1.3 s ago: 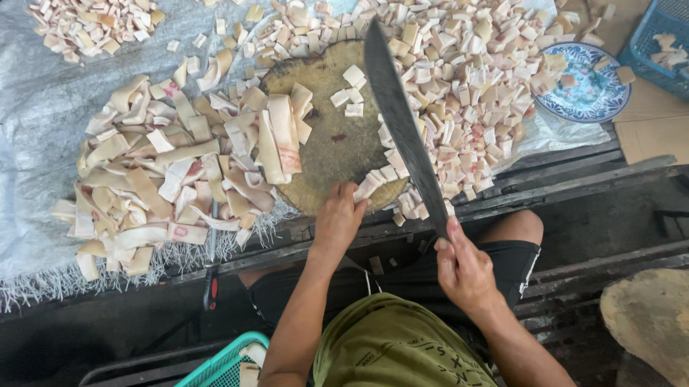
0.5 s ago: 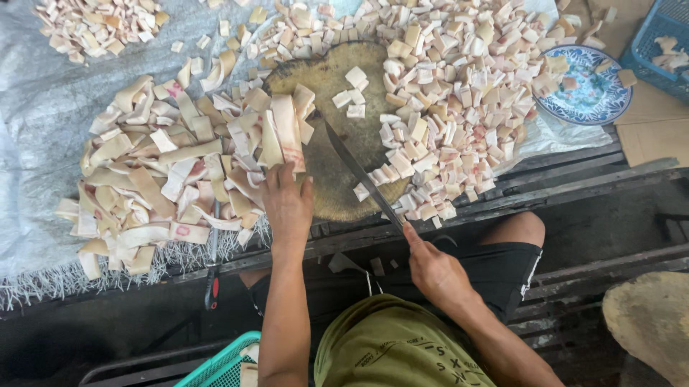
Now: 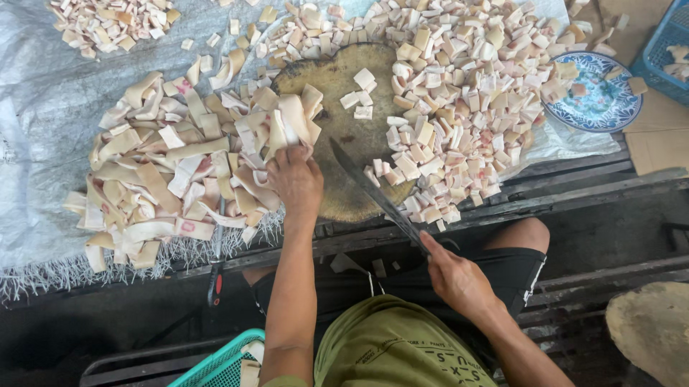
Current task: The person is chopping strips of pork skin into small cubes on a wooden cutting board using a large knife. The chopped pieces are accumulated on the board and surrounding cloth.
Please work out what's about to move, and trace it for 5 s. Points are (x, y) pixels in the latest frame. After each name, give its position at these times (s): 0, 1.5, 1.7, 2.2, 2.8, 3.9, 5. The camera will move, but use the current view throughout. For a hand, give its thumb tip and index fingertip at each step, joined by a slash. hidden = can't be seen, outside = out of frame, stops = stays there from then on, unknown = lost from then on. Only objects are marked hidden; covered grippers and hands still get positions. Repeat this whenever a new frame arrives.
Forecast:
large machete knife: (382, 201) (407, 174) (431, 141) (406, 160) (381, 182) (393, 163) (412, 161)
pork skin strip with pink mark: (294, 125) (366, 202) (367, 201) (370, 198) (366, 201) (365, 196) hidden
thick cream pork skin strip: (277, 134) (277, 134) (277, 134) (277, 134) (277, 134) (277, 134) (357, 171)
left hand: (310, 162)/(303, 151) (334, 233)/(347, 204) (336, 232)/(345, 205) (352, 222)/(349, 206) (340, 220)/(348, 206) (352, 208)/(349, 195) (334, 189)/(337, 169)
right hand: (434, 265)/(430, 228) (443, 244)/(443, 215) (450, 244)/(460, 221) (438, 245)/(439, 217) (427, 248)/(425, 217) (426, 258)/(426, 229) (447, 226)/(447, 195)

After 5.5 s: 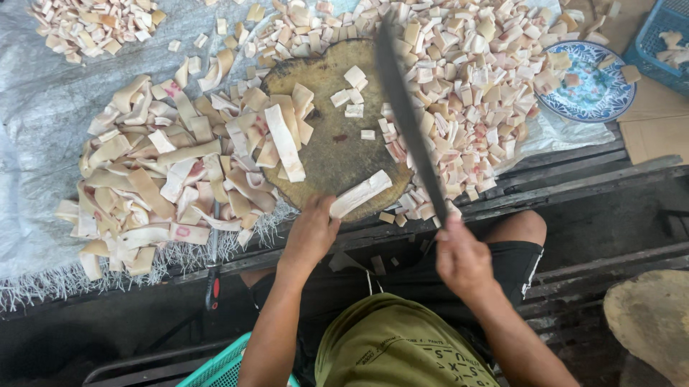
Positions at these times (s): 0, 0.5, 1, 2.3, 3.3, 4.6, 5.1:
large machete knife: (412, 138) (385, 171) (375, 180) (374, 210) (396, 164) (400, 142) (395, 138)
long white pork skin strip: (284, 143) (284, 143) (284, 143) (288, 142) (356, 192) stops
left hand: (339, 218)/(333, 196) (345, 216)/(342, 197) (349, 211)/(346, 195) (309, 167)/(283, 139) (348, 205)/(345, 192) (331, 220)/(337, 209) (331, 214)/(340, 204)
right hand: (440, 237)/(443, 215) (422, 241)/(420, 211) (421, 248)/(415, 218) (429, 273)/(425, 239) (435, 226)/(433, 192) (435, 244)/(441, 214) (422, 242)/(427, 216)

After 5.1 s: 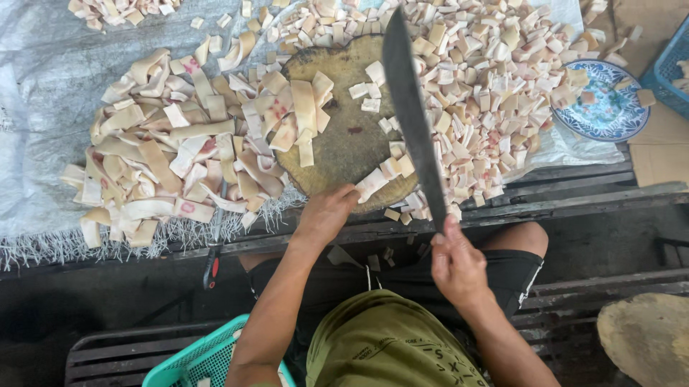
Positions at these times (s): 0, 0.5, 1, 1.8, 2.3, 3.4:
large machete knife: (418, 134) (380, 172) (369, 185) (406, 164) (411, 169) (432, 154)
wide tan pork skin strip: (305, 110) (305, 110) (305, 110) (305, 109) (306, 103) (382, 181)
left hand: (344, 205)/(354, 196) (350, 201)/(354, 198) (347, 201)/(336, 193) (314, 135)/(297, 123) (318, 126)/(301, 115) (354, 204)/(369, 181)
right hand: (434, 239)/(442, 213) (416, 250)/(415, 218) (415, 255)/(411, 222) (443, 232)/(443, 204) (442, 245)/(446, 214) (456, 237)/(465, 203)

